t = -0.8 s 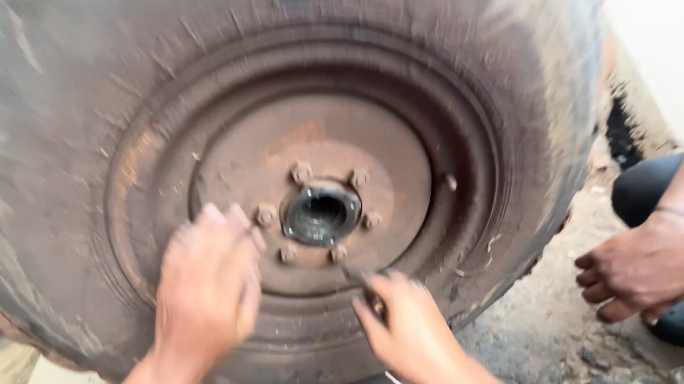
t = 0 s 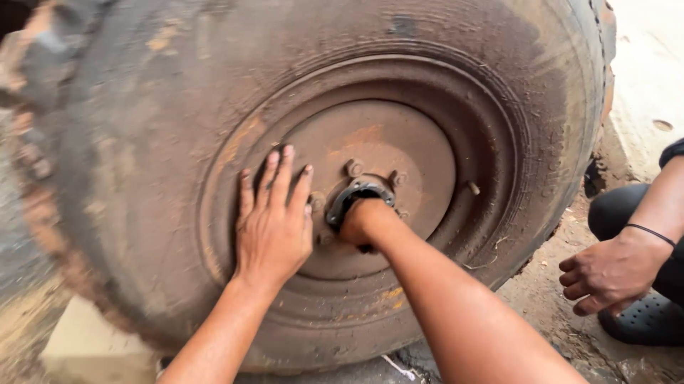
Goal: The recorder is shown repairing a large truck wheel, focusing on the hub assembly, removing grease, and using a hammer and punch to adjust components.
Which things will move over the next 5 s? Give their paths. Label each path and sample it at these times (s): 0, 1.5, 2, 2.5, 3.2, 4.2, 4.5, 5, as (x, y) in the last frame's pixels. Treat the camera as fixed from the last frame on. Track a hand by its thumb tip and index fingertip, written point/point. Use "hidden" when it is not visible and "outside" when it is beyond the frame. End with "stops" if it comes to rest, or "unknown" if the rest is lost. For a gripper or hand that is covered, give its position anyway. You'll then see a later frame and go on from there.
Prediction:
metal socket extension bar: hidden outside outside (346, 169) (407, 238) (392, 210) (416, 229) (448, 249)
heavy steel hammer: hidden hidden hidden hidden (528, 357) (523, 259) (562, 257) (572, 305)
left hand: (306, 212)/(303, 170) outside (297, 350)/(309, 310) (400, 183)/(404, 183) (467, 254)/(427, 262) (424, 190)/(413, 213) (462, 205)/(446, 235) (422, 204)/(416, 211)

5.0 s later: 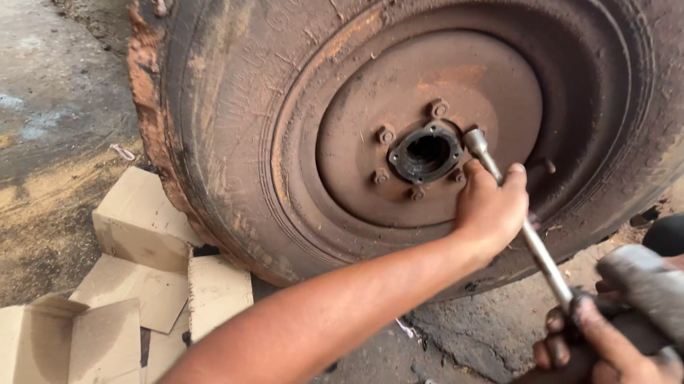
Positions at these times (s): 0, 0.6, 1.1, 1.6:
metal socket extension bar: (520, 219) (492, 228) (477, 181) (491, 155)
heavy steel hammer: (641, 304) (635, 307) (656, 301) (652, 259)
left hand: (508, 166)/(494, 174) (566, 253)/(530, 242) (538, 180)/(501, 200) (545, 145)/(507, 167)
right hand: (580, 310)/(589, 284) (567, 292)/(560, 277) (611, 290)/(592, 282) (596, 261)/(600, 247)

